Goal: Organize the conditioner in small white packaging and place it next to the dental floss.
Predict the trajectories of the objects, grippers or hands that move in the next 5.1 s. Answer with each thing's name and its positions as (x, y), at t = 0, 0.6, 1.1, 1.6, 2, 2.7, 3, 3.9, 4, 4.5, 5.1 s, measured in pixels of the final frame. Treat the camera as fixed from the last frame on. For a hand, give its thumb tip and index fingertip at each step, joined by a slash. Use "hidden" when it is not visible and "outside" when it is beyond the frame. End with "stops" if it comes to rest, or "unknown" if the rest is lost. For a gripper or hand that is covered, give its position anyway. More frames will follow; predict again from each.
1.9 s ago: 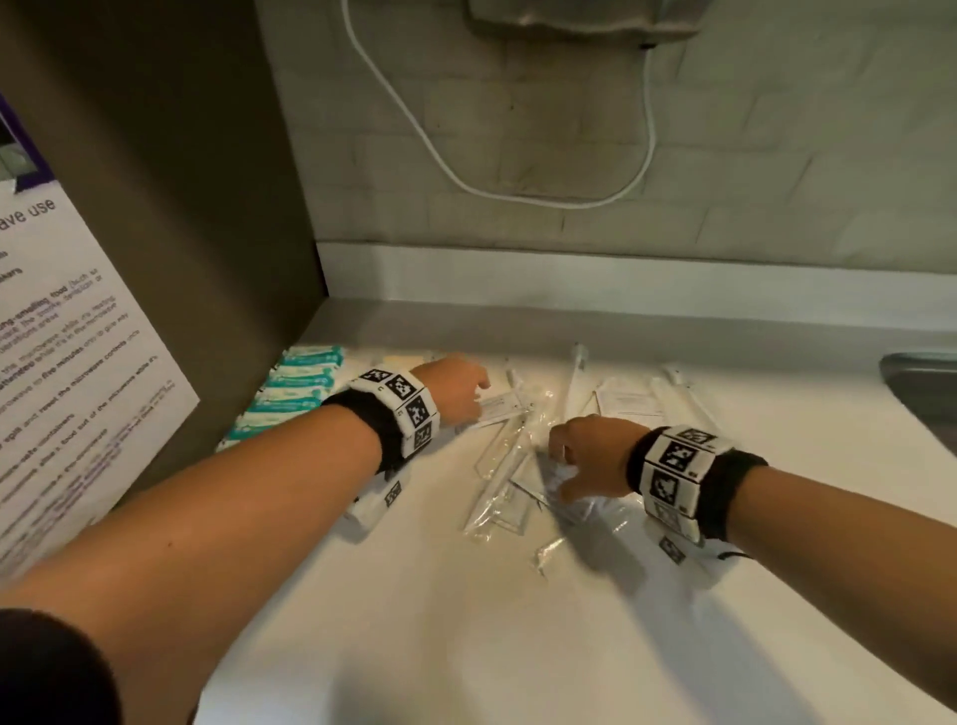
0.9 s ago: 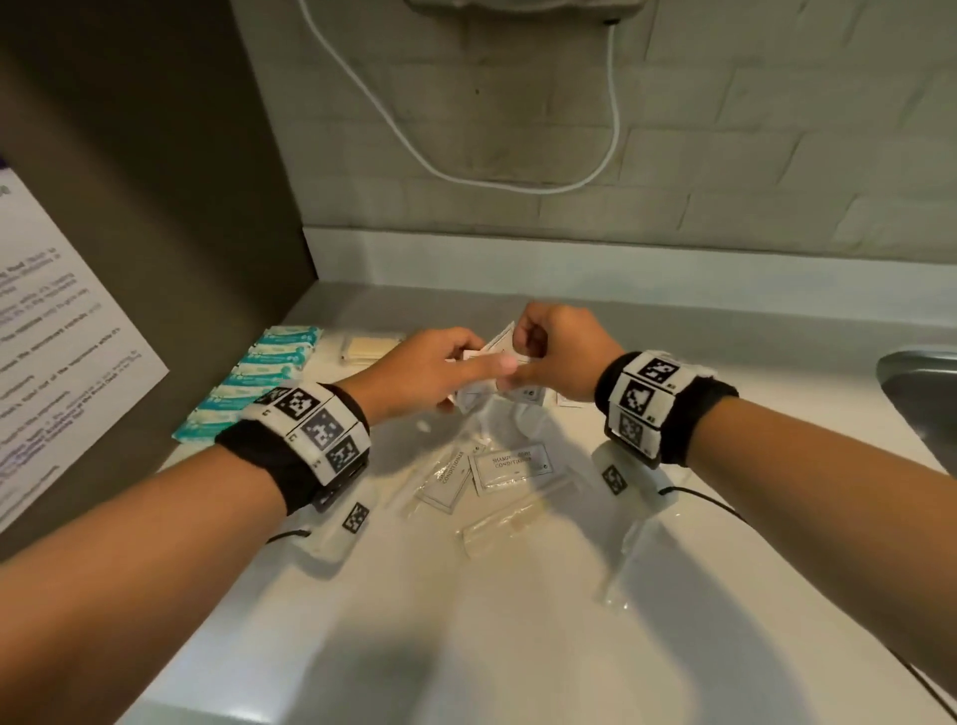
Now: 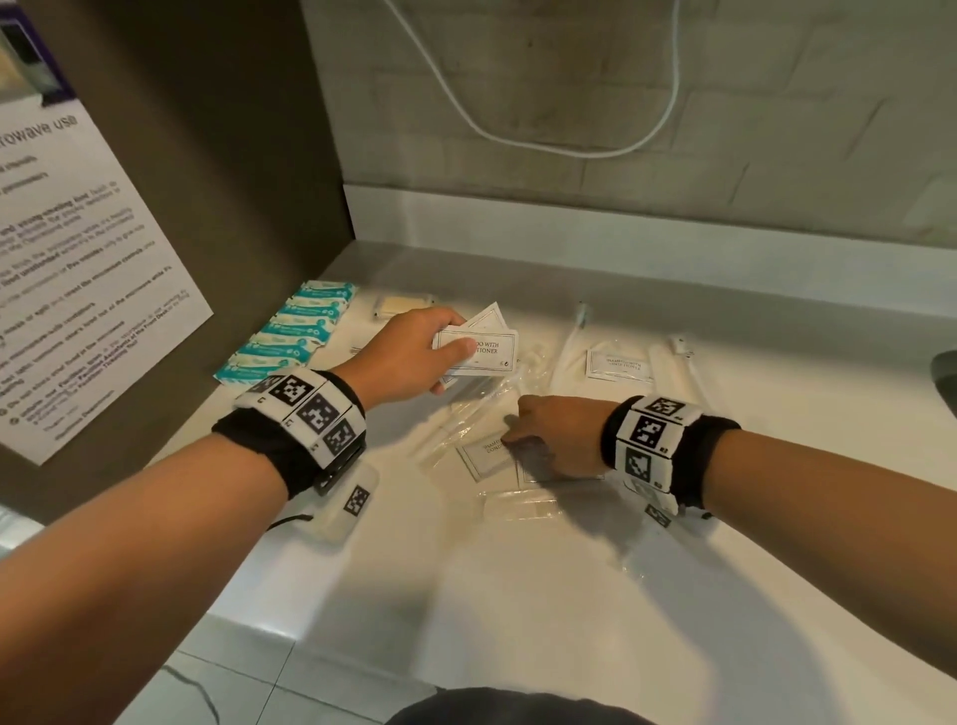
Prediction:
stack of white conditioner sachets: (478, 347) (508, 340) (550, 311) (563, 320) (574, 335) (569, 439) (567, 446) (575, 466) (572, 466) (570, 459) (448, 406)
left hand: (472, 337)/(473, 332) (500, 339)/(504, 334) (531, 317)/(535, 315) (537, 327)/(541, 324) (548, 334)/(552, 331) (555, 397)/(567, 401) (561, 465)/(568, 428) (535, 484)/(552, 451) (543, 483)/(556, 444) (543, 475)/(548, 451) (438, 409)/(445, 384)
right hand: (536, 453)/(505, 432) (525, 466)/(527, 433) (615, 398)/(626, 353) (615, 401)/(626, 362) (622, 410)/(634, 379) (558, 460)/(560, 428) (546, 478)/(574, 413) (575, 486)/(577, 456) (573, 483)/(579, 456) (582, 477)/(581, 457) (477, 430)/(484, 406)

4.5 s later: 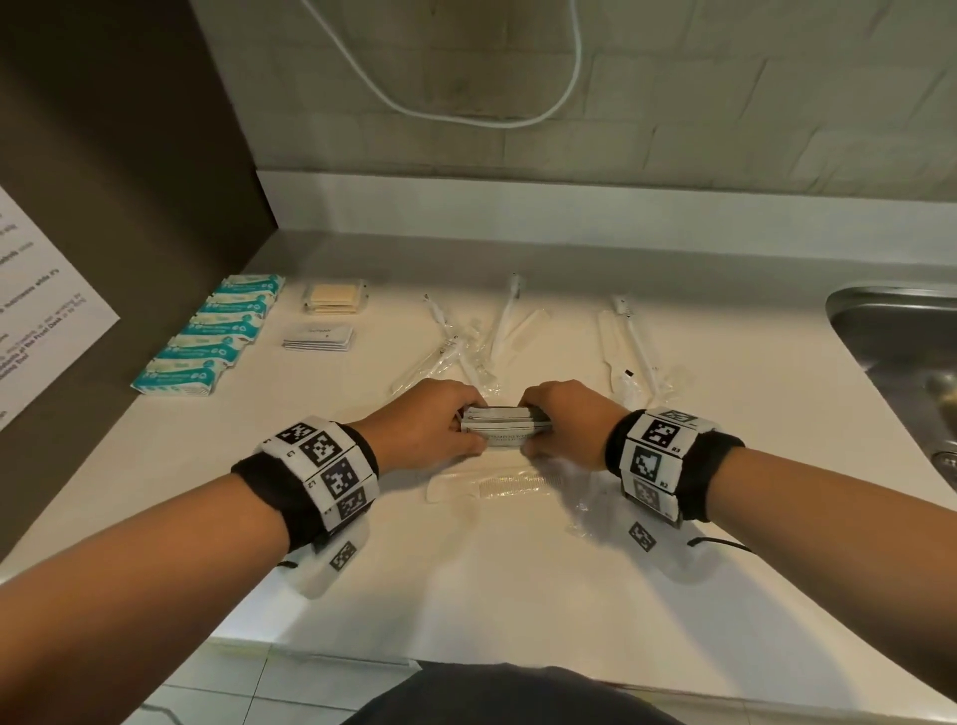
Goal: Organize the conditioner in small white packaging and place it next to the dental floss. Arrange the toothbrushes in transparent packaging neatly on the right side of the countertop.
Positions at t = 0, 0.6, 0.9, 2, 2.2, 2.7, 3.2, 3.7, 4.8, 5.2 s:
stack of white conditioner sachets: (502, 422) (399, 385) (318, 371) (297, 378) (300, 377) (295, 370) (287, 370) stops
toothbrush in clear wrapper: (423, 372) (423, 372) (423, 372) (423, 372) (423, 372) (423, 372) (423, 372) (411, 383) (519, 318) (530, 323)
toothbrush in clear wrapper: (453, 339) (453, 339) (453, 339) (453, 339) (453, 339) (453, 339) (453, 339) (453, 339) (515, 328) (519, 318)
toothbrush in clear wrapper: (505, 320) (505, 320) (505, 320) (505, 320) (505, 320) (505, 320) (505, 320) (505, 320) (528, 307) (543, 315)
toothbrush in clear wrapper: (639, 345) (639, 345) (639, 345) (639, 345) (639, 345) (639, 345) (639, 345) (639, 345) (624, 294) (630, 336)
left hand: (487, 444)/(491, 420) (373, 390)/(379, 366) (305, 370)/(311, 356) (281, 410)/(300, 347) (277, 409)/(303, 364) (275, 398)/(297, 360) (317, 352)/(328, 318) (408, 384)/(399, 377) (545, 317)/(525, 307) (567, 321)/(543, 305)
right hand: (524, 441)/(522, 422) (417, 408)/(422, 384) (346, 392)/(356, 369) (306, 412)/(326, 368) (313, 409)/(326, 373) (302, 402)/(316, 368) (383, 337)/(394, 326) (466, 384)/(484, 353) (624, 339)/(634, 319) (626, 359)/(658, 353)

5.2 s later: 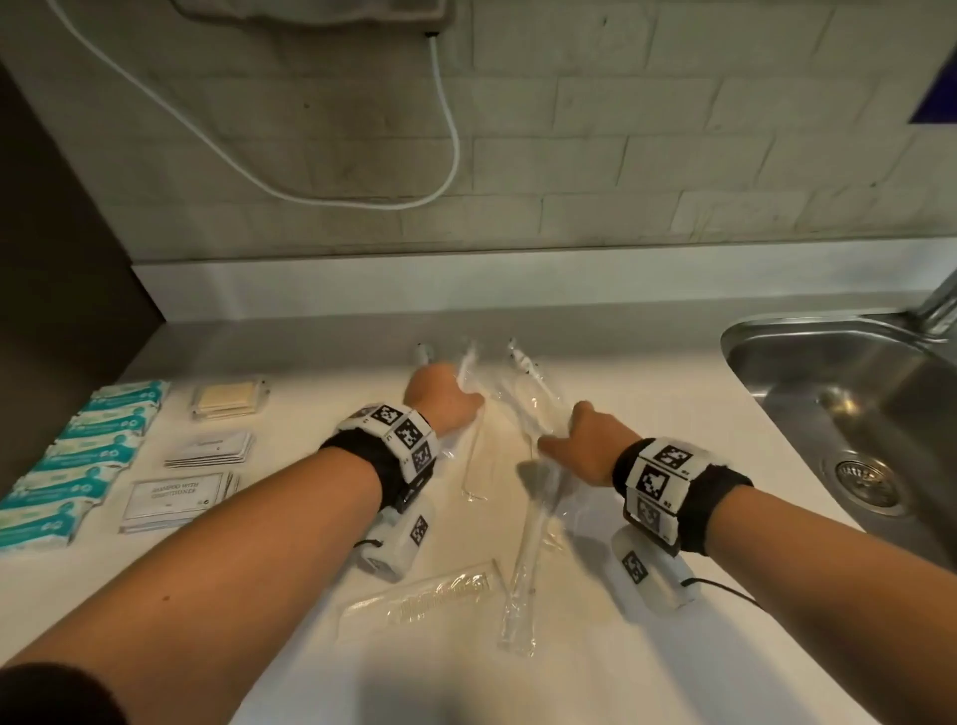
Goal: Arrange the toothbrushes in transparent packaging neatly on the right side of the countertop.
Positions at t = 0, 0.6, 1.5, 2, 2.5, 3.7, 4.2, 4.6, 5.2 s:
toothbrush in clear wrapper: (446, 401) (432, 399) (301, 454) (305, 449) (301, 437) (309, 450) (302, 449) (300, 446) (285, 445)
toothbrush in clear wrapper: (435, 395) (444, 401) (315, 451) (332, 456) (342, 454) (342, 454) (342, 454) (338, 451) (322, 453)
toothbrush in clear wrapper: (459, 389) (454, 395) (367, 427) (358, 446) (358, 446) (358, 446) (358, 446) (358, 442) (354, 437)
toothbrush in clear wrapper: (531, 553) (567, 441) (383, 447) (373, 467) (373, 467) (373, 467) (373, 467) (369, 454) (371, 445)
toothbrush in clear wrapper: (547, 401) (562, 343) (385, 355) (401, 384) (414, 396) (400, 429) (405, 432) (396, 417) (396, 417)
left hand: (480, 397)/(456, 381) (451, 405)/(430, 378) (333, 445)/(298, 434) (336, 441)/(307, 435) (308, 406)/(301, 419) (324, 453)/(321, 425) (307, 468)/(318, 442) (306, 483)/(311, 446) (294, 479)/(304, 447)
right hand: (541, 435)/(573, 421) (545, 385)/(573, 356) (376, 411)/(400, 388) (392, 423)/(420, 405) (410, 398)/(440, 409) (402, 439)/(414, 446) (418, 470)/(407, 453) (345, 473)/(341, 455) (322, 477)/(325, 447)

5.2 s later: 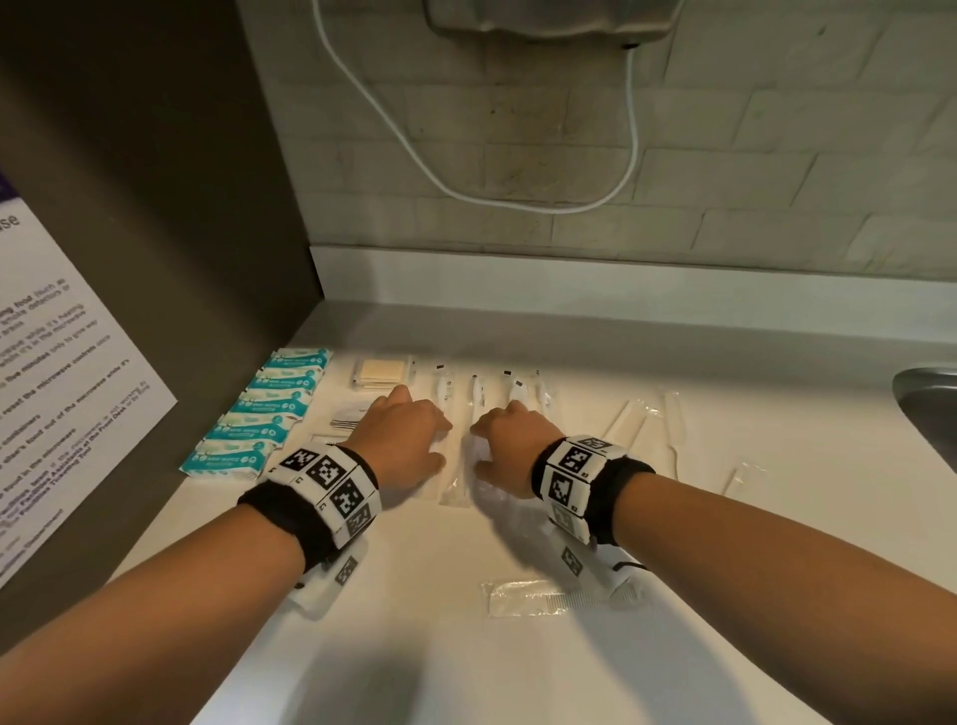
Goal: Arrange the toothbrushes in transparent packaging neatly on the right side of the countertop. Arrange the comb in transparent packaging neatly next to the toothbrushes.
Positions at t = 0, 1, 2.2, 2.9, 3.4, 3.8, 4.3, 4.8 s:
toothbrush in clear wrapper: (468, 437) (474, 427) (474, 421) (487, 429) stops
toothbrush in clear wrapper: (504, 426) (490, 439) (496, 425) (513, 427) stops
toothbrush in clear wrapper: (519, 437) (526, 440) (528, 437) (553, 420) stops
toothbrush in clear wrapper: (547, 411) (552, 418) (561, 445) (586, 419) stops
comb in clear wrapper: (541, 596) (541, 596) (541, 596) (587, 606) (751, 464) (817, 487) (808, 475) hidden
comb in clear wrapper: (740, 481) (740, 481) (740, 481) (740, 481) (740, 481) (790, 504) (767, 491) (719, 438)
comb in clear wrapper: (628, 423) (628, 423) (628, 423) (639, 429) (641, 456) (663, 436) (690, 432) (649, 464)
comb in clear wrapper: (676, 429) (676, 429) (676, 429) (676, 429) (665, 451) (705, 428) (724, 433) (700, 459)
left hand: (444, 456)/(451, 428) (518, 466)/(513, 425) (536, 491)/(538, 436) (637, 486)/(621, 475) (686, 478)/(679, 444) (769, 537)/(726, 496) (758, 490)/(726, 443) (665, 483)/(666, 461)
right hand: (475, 458)/(473, 431) (531, 457)/(530, 418) (561, 484)/(560, 466) (668, 592)/(651, 587) (779, 427)/(776, 427) (812, 433)/(791, 411) (783, 453)/(764, 410) (709, 445)/(711, 433)

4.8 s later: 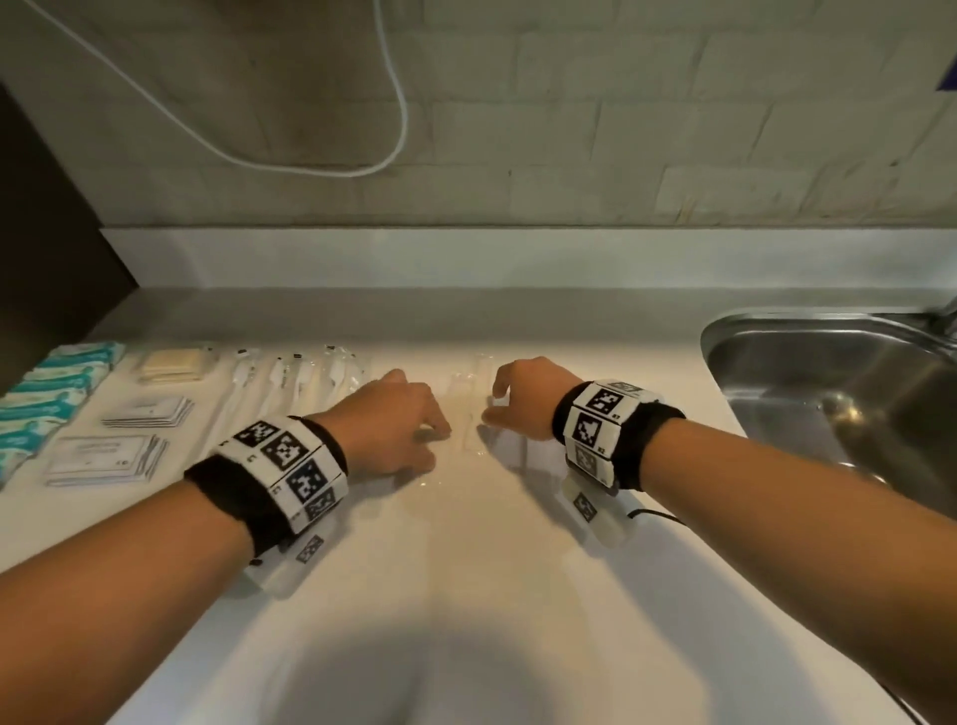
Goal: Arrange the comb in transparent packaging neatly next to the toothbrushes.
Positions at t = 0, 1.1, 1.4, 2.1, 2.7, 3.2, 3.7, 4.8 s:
comb in clear wrapper: hidden (538, 405) (538, 405) (538, 405) (538, 405) (539, 445) (570, 402) (575, 427)
comb in clear wrapper: (486, 401) (488, 405) (489, 403) (492, 398) (492, 398) (495, 422) (522, 411) (493, 407)
comb in clear wrapper: (426, 433) (398, 439) (392, 430) (375, 422) (375, 424) (387, 414) (399, 403) (399, 403)
comb in clear wrapper: (464, 411) (464, 411) (455, 435) (413, 429) (413, 431) (431, 428) (428, 405) (433, 400)
left hand: (440, 452)/(452, 429) (427, 453)/(418, 432) (429, 452)/(420, 423) (411, 462)/(374, 456) (411, 462)/(375, 456) (468, 434)/(464, 397) (482, 475)/(469, 442) (523, 478)/(511, 430)
right hand: (486, 408)/(503, 396) (502, 414)/(502, 375) (451, 436)/(465, 408) (428, 455)/(434, 441) (430, 457)/(434, 439) (504, 434)/(504, 400) (519, 468)/(513, 445) (579, 468)/(573, 431)

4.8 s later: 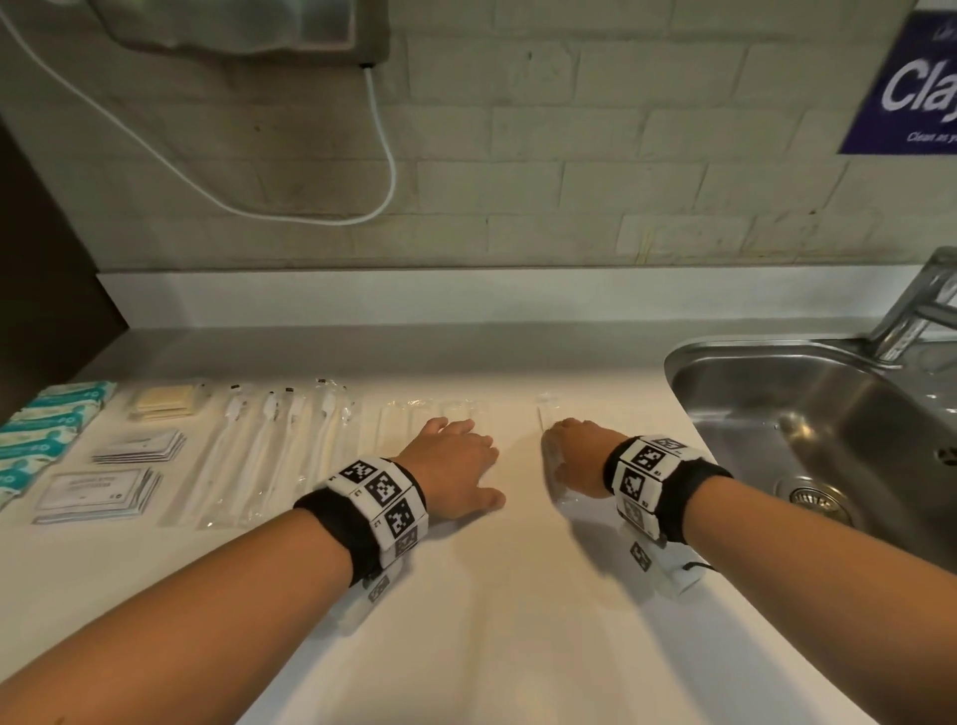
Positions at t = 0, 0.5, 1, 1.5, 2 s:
comb in clear wrapper: (555, 445) (509, 442) (510, 443) (508, 440) (500, 432)
left hand: (509, 494)/(496, 452) (502, 493)/(495, 443) (501, 493)/(493, 448) (498, 477)/(493, 431) (428, 492)/(428, 448)
right hand: (560, 484)/(553, 451) (515, 481)/(514, 465) (512, 479)/(510, 461) (508, 473)/(499, 429) (457, 480)/(465, 474)

